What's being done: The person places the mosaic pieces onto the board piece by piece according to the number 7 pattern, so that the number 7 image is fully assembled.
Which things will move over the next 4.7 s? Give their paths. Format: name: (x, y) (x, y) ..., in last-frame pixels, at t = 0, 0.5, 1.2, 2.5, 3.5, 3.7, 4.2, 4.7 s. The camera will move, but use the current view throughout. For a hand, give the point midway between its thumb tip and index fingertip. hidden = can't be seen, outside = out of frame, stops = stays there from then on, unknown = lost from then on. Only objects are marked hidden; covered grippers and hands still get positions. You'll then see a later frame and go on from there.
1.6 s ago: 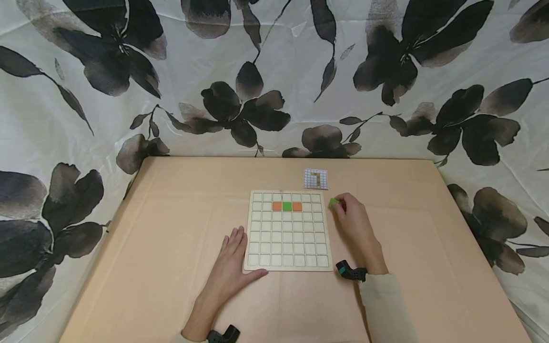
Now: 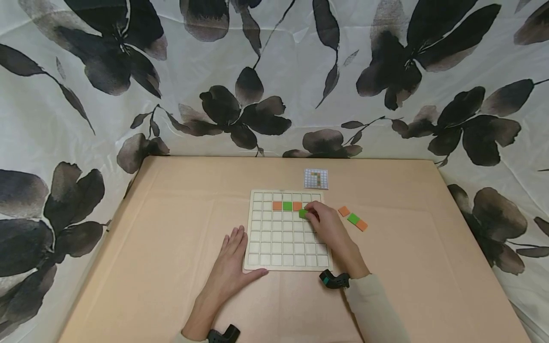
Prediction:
right hand: (304, 213) (298, 216) (298, 218) (302, 217) (319, 206) (324, 205) (331, 204) (338, 203)

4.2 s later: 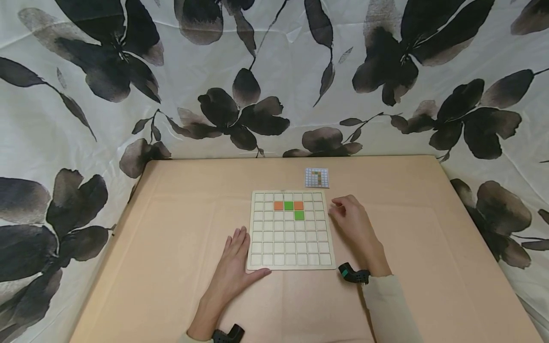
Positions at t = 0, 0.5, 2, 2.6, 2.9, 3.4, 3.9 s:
orange square mosaic tile: hidden hidden (343, 208) (333, 208) (326, 209) (316, 213) (308, 218)
right hand: (331, 207) (338, 206) (342, 209) (332, 209) (324, 210) (314, 214) (305, 220)

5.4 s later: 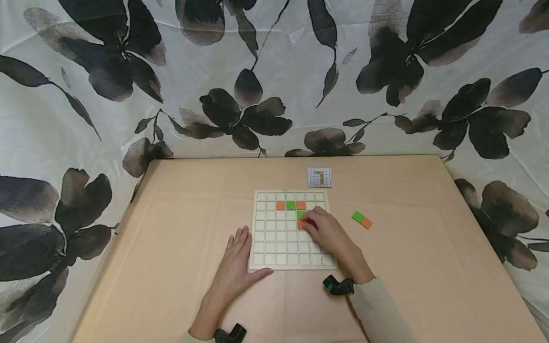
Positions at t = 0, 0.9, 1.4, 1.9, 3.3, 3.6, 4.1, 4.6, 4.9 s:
right hand: (300, 226) (301, 226) (305, 223) (311, 220) (333, 209) (338, 209) (347, 211) (358, 217) (362, 219)

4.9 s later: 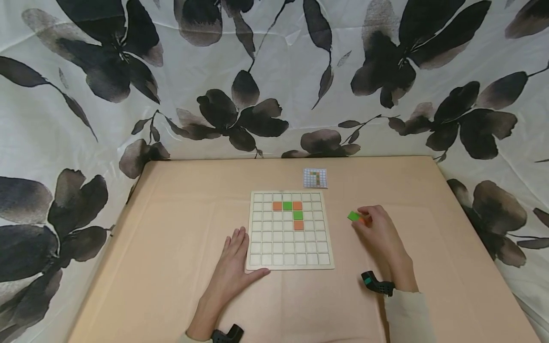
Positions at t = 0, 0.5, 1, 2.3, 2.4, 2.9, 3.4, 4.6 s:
orange square mosaic tile: (363, 221) (362, 222) (363, 222) (363, 218) (361, 217) (353, 216) (351, 220) (347, 224)

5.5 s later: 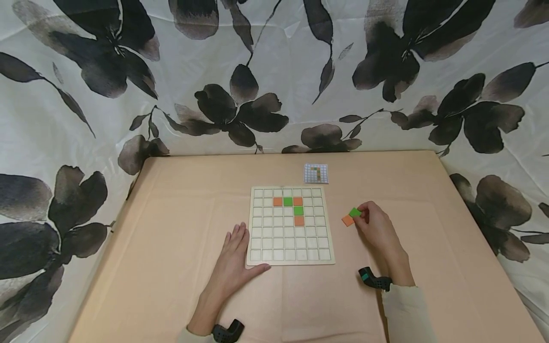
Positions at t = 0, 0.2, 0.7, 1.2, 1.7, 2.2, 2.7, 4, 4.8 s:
green square mosaic tile: (354, 213) (354, 212) (351, 210) (340, 214) (330, 216) (318, 221) (309, 225) (299, 233) (300, 233)
right hand: (357, 216) (358, 215) (353, 213) (341, 215) (330, 218) (319, 223) (311, 227) (299, 236) (307, 230)

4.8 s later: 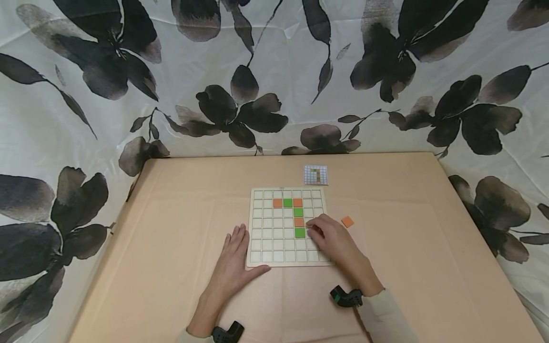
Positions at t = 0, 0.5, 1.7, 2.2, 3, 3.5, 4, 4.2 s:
orange square mosaic tile: (347, 222) (347, 222) (347, 222) (347, 222) (347, 221) (346, 220) (338, 220) (334, 221)
right hand: (307, 231) (321, 223) (335, 222) (342, 221) (344, 222) (343, 221) (336, 222) (331, 223)

